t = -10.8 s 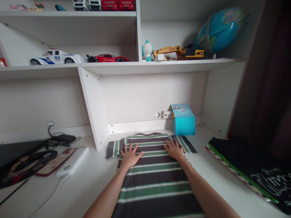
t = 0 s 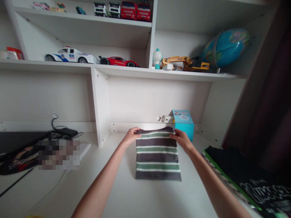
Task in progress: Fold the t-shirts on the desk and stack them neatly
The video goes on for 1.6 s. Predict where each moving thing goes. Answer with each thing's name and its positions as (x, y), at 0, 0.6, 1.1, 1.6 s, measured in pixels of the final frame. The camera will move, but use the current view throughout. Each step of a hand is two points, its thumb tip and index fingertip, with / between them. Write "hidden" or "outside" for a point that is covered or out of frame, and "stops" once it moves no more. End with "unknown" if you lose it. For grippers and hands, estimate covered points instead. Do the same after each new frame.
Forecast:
green and gray striped t-shirt: (157, 154) (163, 170) (155, 171) (155, 175)
left hand: (141, 136)/(142, 131) (161, 182)/(164, 172) (139, 164)/(138, 158) (143, 174)/(141, 162)
right hand: (169, 135)/(170, 135) (176, 165)/(171, 161) (183, 178)/(180, 178) (174, 172)/(174, 172)

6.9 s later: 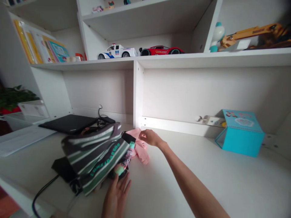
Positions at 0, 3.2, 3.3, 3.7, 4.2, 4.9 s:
green and gray striped t-shirt: (95, 156) (97, 163) stops
stack of black, green and white t-shirts: (98, 171) (122, 173) stops
pink t-shirt: (139, 145) hidden hidden hidden outside (217, 201)
left hand: (119, 176)/(117, 168) (246, 208)/(241, 209) (235, 178)/(230, 181) (259, 201)/(254, 198) outside (178, 160)/(172, 153)
right hand: (138, 136)/(140, 138) outside outside unknown

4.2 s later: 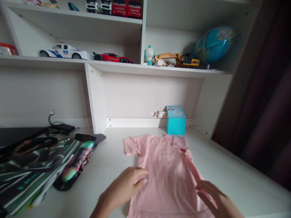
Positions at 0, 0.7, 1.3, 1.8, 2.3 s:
pink t-shirt: (166, 176) (151, 170) (151, 170) (155, 173) (153, 170)
left hand: (144, 180)/(150, 177) (133, 151)/(130, 147) (135, 153)/(136, 146) (136, 153)/(136, 146) (134, 148)/(135, 144)
right hand: (200, 194)/(195, 189) (195, 173)/(191, 172) (164, 148)/(162, 147) (175, 144)/(180, 139) (158, 154)/(161, 147)

